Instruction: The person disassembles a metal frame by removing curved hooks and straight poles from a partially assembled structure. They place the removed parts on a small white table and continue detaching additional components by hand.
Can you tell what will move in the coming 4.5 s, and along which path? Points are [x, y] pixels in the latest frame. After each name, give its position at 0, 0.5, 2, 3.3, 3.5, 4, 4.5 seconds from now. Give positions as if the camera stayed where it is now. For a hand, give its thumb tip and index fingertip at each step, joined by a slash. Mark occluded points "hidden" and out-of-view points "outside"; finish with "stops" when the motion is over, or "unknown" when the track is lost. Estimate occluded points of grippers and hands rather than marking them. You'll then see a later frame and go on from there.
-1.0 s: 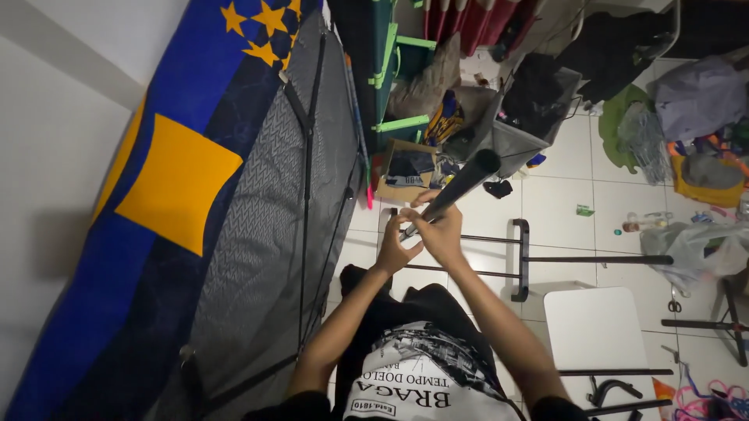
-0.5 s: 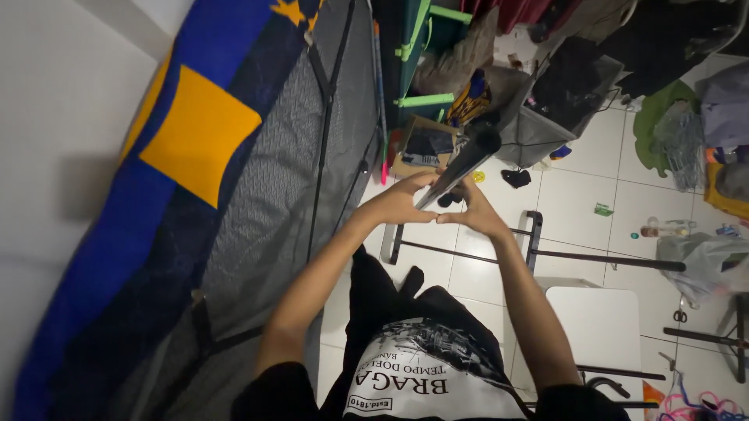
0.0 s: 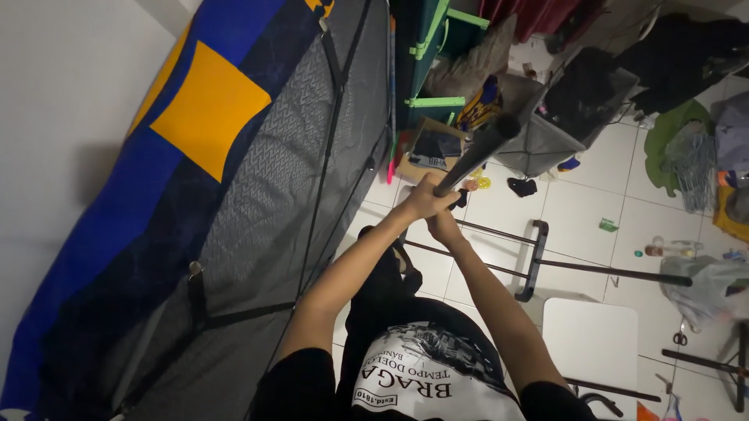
long black metal pole: [461, 171] [456, 175] [472, 187] [464, 171] [460, 169] [444, 166] [456, 166]
left hand: [457, 194]/[449, 199] [444, 217]/[428, 185] [434, 212]/[425, 207] [456, 209]/[448, 202] [456, 196]/[445, 203] [458, 213]/[464, 180] [438, 211]/[422, 188]
right hand: [425, 209]/[424, 192] [423, 218]/[426, 191] [431, 189]/[439, 195] [417, 220]/[419, 200] [416, 214]/[418, 196] [407, 221]/[414, 199] [421, 174]/[422, 186]

